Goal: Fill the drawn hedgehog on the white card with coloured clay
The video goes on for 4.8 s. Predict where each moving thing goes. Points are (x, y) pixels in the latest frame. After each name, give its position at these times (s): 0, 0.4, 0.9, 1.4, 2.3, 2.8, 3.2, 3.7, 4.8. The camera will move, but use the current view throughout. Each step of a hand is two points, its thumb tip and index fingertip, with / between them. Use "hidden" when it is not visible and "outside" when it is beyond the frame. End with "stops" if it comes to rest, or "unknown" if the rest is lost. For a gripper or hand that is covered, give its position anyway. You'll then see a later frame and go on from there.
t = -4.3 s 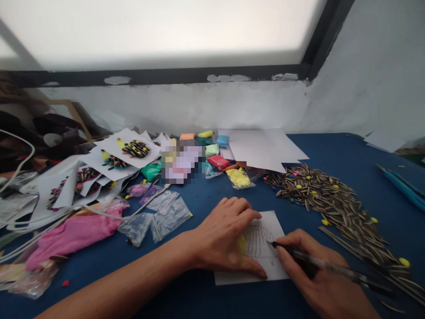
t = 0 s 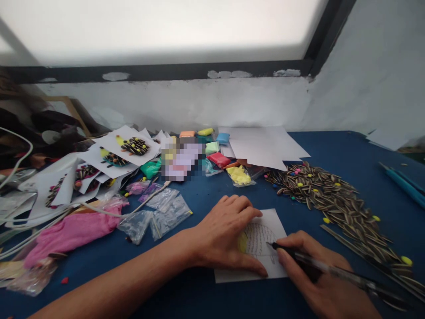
black pen: (332, 271) (328, 272) (331, 276) (333, 271) (338, 270) (339, 271) (345, 270) (345, 270) (348, 268)
right hand: (280, 250)/(280, 253) (277, 250)/(274, 252) (279, 253)/(277, 256) (280, 247)/(279, 253) (284, 247)/(285, 255) (286, 248)/(286, 258) (290, 247)/(290, 254) (289, 246)/(289, 257) (293, 247)/(293, 256)

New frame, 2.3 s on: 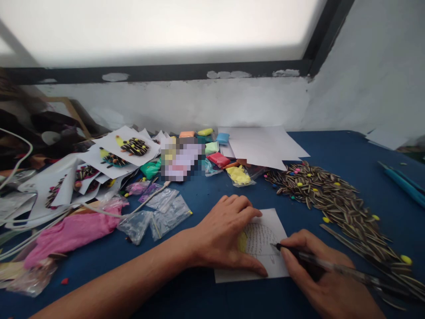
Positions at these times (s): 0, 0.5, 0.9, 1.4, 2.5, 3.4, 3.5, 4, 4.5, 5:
black pen: (337, 269) (338, 270) (344, 269) (344, 269) (347, 267) (333, 275) (331, 275) (332, 277) (331, 278) (335, 278)
right hand: (284, 246)/(284, 255) (285, 247)/(286, 257) (289, 247)/(289, 254) (288, 245)/(289, 256) (292, 246)/(292, 255) (278, 253)/(277, 257) (277, 254)/(275, 257) (276, 253)/(276, 261) (277, 256)/(275, 262) (280, 254)/(281, 262)

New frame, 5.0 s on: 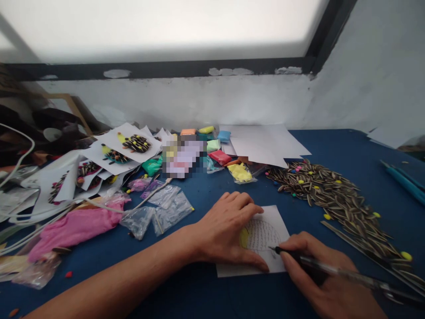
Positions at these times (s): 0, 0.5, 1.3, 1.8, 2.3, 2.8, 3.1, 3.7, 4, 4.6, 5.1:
black pen: (337, 273) (338, 269) (354, 257) (362, 282) (349, 277) (343, 276) (344, 277) (353, 280) (350, 278) (352, 283) (360, 278)
right hand: (282, 250)/(283, 258) (284, 247)/(284, 256) (295, 240)/(294, 248) (297, 254)/(295, 260) (290, 251)/(289, 257) (286, 252)/(283, 254) (287, 252)/(286, 257) (292, 250)/(291, 256) (289, 251)/(290, 258) (291, 254)/(291, 261) (295, 250)/(295, 258)

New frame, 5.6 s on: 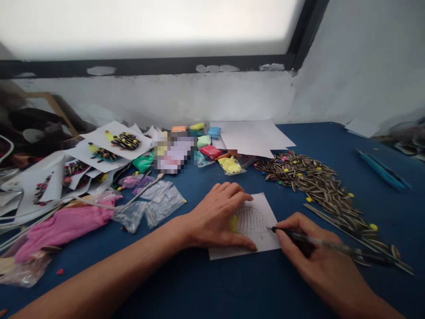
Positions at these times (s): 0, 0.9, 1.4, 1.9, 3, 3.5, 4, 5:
black pen: (330, 245) (326, 249) (313, 248) (313, 251) (321, 246) (318, 247) (318, 248) (323, 247)
right hand: (278, 228)/(277, 235) (275, 231)/(273, 237) (267, 232)/(267, 239) (267, 233)/(267, 241) (271, 231)/(271, 238) (270, 231)/(269, 237) (271, 235)/(271, 241) (272, 232)/(273, 238)

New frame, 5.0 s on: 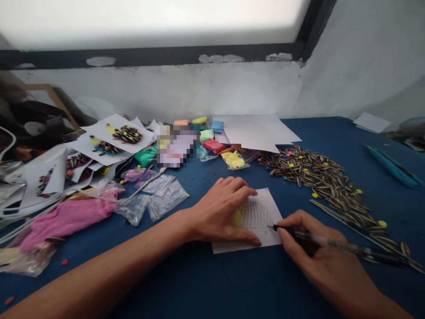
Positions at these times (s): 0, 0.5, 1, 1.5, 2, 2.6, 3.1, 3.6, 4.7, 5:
black pen: (335, 244) (343, 241) (381, 210) (333, 223) (333, 254) stops
bag of yellow clay: (234, 159) (234, 159) (234, 159) (234, 159) (234, 159) (234, 159) (242, 162) (242, 162) (259, 167) (262, 168)
left hand: (261, 244)/(259, 198) (260, 243)/(260, 195) (259, 229)/(261, 197) (248, 184)/(257, 182) (252, 178)/(250, 184) (237, 168)/(243, 165) (239, 169)/(240, 166) (231, 166)/(237, 171) (253, 167)/(256, 174) (255, 169)/(259, 176)
right hand: (278, 228)/(278, 233) (284, 226)/(285, 233) (317, 199)/(317, 218) (301, 225)/(311, 231) (301, 207)/(312, 213) (255, 172)/(259, 179) (263, 175)/(263, 177) (257, 174)/(254, 174) (263, 169)/(262, 174) (264, 169)/(264, 175)

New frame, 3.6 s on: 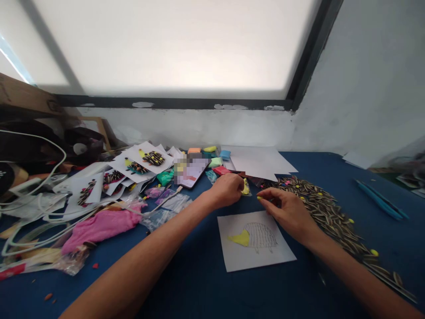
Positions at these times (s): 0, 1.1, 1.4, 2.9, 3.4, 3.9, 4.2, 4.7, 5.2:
bag of yellow clay: (246, 187) (260, 192) (262, 194) (259, 201) (260, 199) (259, 199) (260, 198) (259, 200) (254, 189)
left hand: (236, 190)/(242, 195) (255, 192)/(258, 199) (257, 194)/(260, 200) (272, 196)/(266, 204) (274, 188)/(276, 196) (274, 187)/(272, 198) (276, 193)/(266, 200) (271, 194)/(267, 198) (258, 192)/(252, 194)
right hand: (259, 198)/(257, 198) (264, 194)/(263, 199) (265, 195)/(265, 199) (271, 200)/(272, 202) (272, 196)/(271, 198) (269, 196)/(264, 197) (272, 195)/(271, 194) (271, 195)/(274, 202) (271, 191)/(268, 194)

